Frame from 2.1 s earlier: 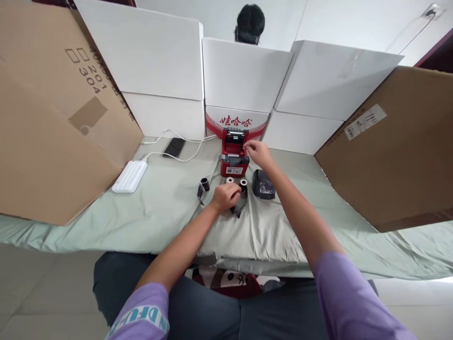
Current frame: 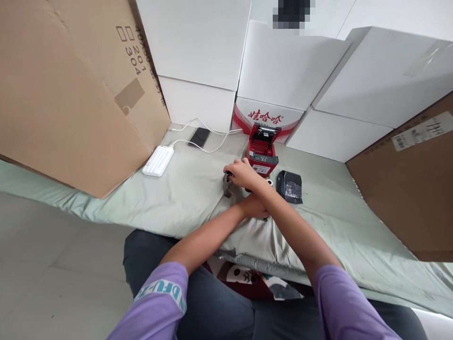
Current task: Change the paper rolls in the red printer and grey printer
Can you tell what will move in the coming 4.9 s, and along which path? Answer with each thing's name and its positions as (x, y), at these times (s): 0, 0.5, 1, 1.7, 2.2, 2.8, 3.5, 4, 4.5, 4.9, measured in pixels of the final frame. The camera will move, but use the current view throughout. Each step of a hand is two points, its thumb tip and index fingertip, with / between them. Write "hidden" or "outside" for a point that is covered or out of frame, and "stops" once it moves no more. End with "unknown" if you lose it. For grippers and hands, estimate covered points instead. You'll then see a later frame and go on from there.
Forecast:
thin black roll with dark core: (229, 178) (272, 136) (260, 146) hidden hidden hidden hidden hidden hidden hidden
white roll with dark tail: (255, 181) (255, 181) (255, 181) (255, 181) (255, 181) (255, 181) (254, 181) (249, 179) (246, 177) (245, 176)
left hand: (272, 210)/(280, 202) (275, 206)/(274, 207) (273, 205)/(273, 206) (271, 204)/(273, 205) (271, 202)/(273, 203) (267, 200)/(270, 201) (254, 184)/(260, 176) (250, 181)/(256, 175) (247, 180)/(253, 173) (246, 180)/(252, 174)
right hand: (231, 177)/(224, 175) (270, 141)/(269, 133) (260, 150)/(258, 147) (268, 133)/(266, 132) (271, 151)/(266, 148) (274, 150)/(272, 144) (306, 170)/(298, 171) stops

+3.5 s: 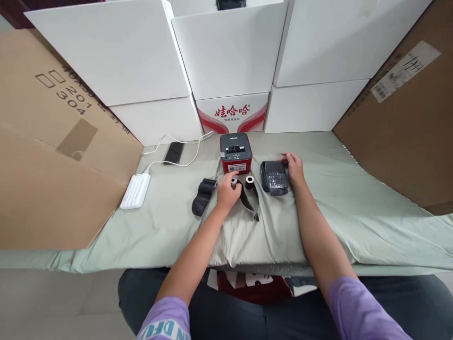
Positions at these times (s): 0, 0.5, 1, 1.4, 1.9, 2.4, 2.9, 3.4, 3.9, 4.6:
white roll with dark tail: (234, 182) (229, 181) (225, 180) stops
left hand: (236, 184)/(240, 174) (231, 183)/(234, 175) (228, 183)/(231, 174) (226, 183)/(230, 176) (227, 185)/(230, 180) (227, 186)/(230, 180) (226, 185)/(230, 180) (227, 185)/(231, 178) (226, 185)/(228, 170) (252, 184)/(256, 178)

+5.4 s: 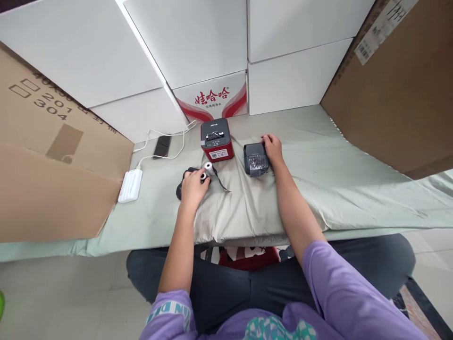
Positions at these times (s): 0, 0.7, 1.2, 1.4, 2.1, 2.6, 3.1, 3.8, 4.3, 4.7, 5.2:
grey portable printer: (256, 159) (257, 159) (256, 159) (256, 159) (253, 160) (251, 160) (248, 158) (239, 157) (227, 156) stops
black roll with white end: hidden hidden hidden hidden hidden hidden (256, 152) (254, 149) (225, 125) (223, 164) (224, 164)
left hand: (208, 178)/(205, 169) (251, 161)/(244, 151) (248, 162)/(246, 156) (249, 162)/(247, 157) (243, 163)/(248, 151) (248, 161)/(245, 143) (247, 160)/(242, 145) (247, 160)/(244, 147) (258, 165)/(258, 154) (273, 175)/(280, 164) (278, 180)/(287, 170)

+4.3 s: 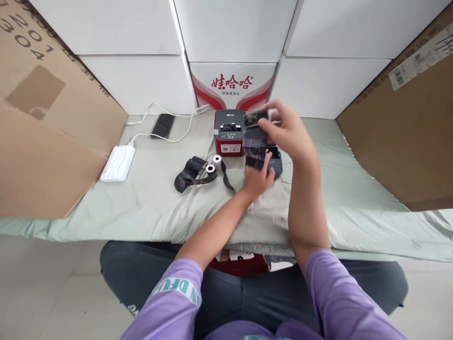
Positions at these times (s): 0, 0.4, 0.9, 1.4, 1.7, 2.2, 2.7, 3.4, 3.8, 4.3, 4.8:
black roll with white end: (210, 170) (210, 170) (210, 169) (260, 131) (270, 145) (268, 151) hidden hidden hidden hidden hidden
black roll with white end: (256, 117) (235, 160) stops
left hand: (271, 168)/(272, 157) (283, 182)/(292, 171) (289, 188)/(300, 180) (288, 189)/(294, 183) (289, 190)/(295, 186) (288, 190)/(289, 188) (284, 182)/(288, 181) (279, 178)/(284, 177) stops
right hand: (257, 123)/(257, 114) (239, 160)/(234, 157) (208, 171)/(212, 167) (262, 136)/(262, 128) (278, 149)/(277, 142) (273, 148)/(270, 148) (273, 132)/(270, 131) (264, 139)/(270, 150) (258, 141)/(265, 146) (265, 147)/(265, 150) (272, 158)/(268, 162)

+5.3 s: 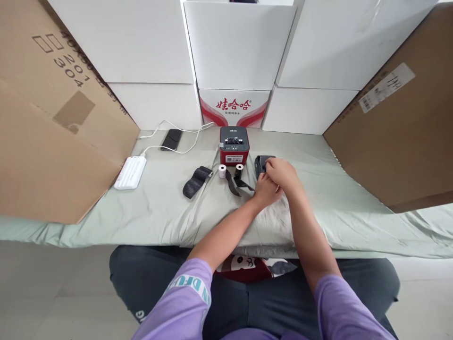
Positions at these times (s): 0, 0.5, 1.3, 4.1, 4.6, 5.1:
right hand: (269, 164)/(265, 166) (231, 135)/(227, 129) (224, 149)/(221, 143) unknown

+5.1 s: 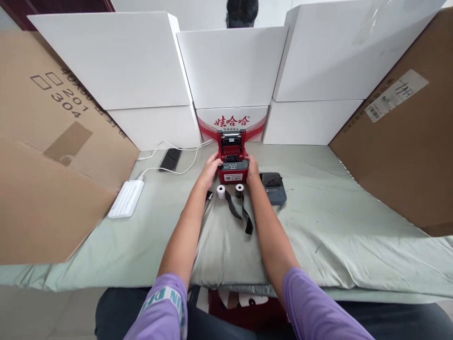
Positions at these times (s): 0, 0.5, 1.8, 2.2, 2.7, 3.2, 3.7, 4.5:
white roll with dark tail: (221, 192) (221, 192) (221, 192) (223, 189) (232, 150) hidden hidden hidden
left hand: (222, 163)/(223, 152) (223, 161)/(232, 159) (184, 193)/(184, 176) (223, 192)/(225, 183) (232, 154)/(235, 147) (238, 143)/(236, 147) (233, 149)/(231, 141) (232, 166)/(231, 156)

